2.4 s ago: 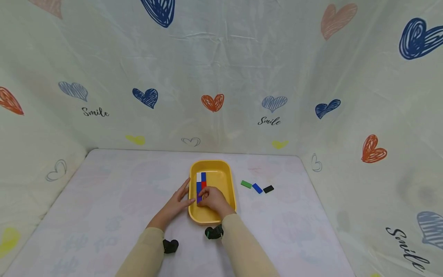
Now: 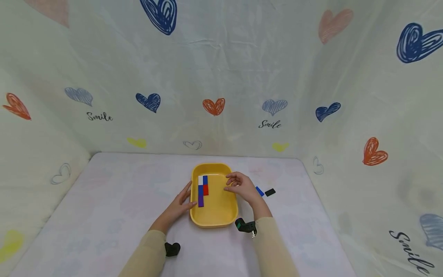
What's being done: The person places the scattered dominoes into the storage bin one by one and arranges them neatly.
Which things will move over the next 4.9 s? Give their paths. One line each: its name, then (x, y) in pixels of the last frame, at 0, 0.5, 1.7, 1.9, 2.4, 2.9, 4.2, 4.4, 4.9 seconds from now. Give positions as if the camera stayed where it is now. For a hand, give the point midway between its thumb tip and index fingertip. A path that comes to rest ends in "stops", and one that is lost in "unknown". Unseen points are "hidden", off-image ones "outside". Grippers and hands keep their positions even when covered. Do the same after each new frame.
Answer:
right hand: (223, 184) (241, 189) (246, 192) (246, 192) (246, 192) (245, 195) (245, 191) (244, 187) (242, 186)

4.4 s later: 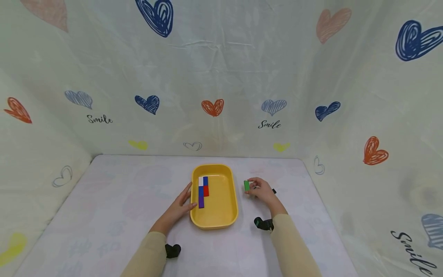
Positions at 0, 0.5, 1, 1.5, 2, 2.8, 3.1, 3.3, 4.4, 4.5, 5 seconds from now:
green domino: (246, 186) (245, 185) (232, 187) (214, 192) (206, 197) (207, 201) stops
right hand: (244, 188) (242, 187) (229, 189) (211, 194) (204, 199) (203, 203) stops

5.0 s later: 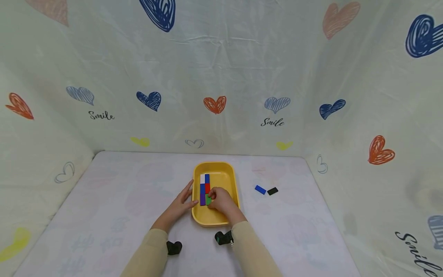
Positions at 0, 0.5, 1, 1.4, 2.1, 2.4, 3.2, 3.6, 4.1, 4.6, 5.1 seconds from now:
right hand: (205, 204) (205, 204) (204, 204) (204, 204) (203, 196) (201, 191) (202, 192) (202, 192) (203, 189) (227, 181) (258, 185)

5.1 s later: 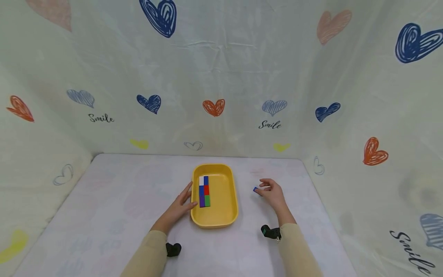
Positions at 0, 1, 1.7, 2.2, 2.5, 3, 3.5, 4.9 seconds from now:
black domino: (270, 192) (270, 192) (271, 192) (267, 189) (263, 185) (244, 182) (222, 188) (202, 210)
right hand: (256, 186) (269, 192) (269, 194) (266, 191) (260, 187) (241, 184) (218, 190) (199, 213)

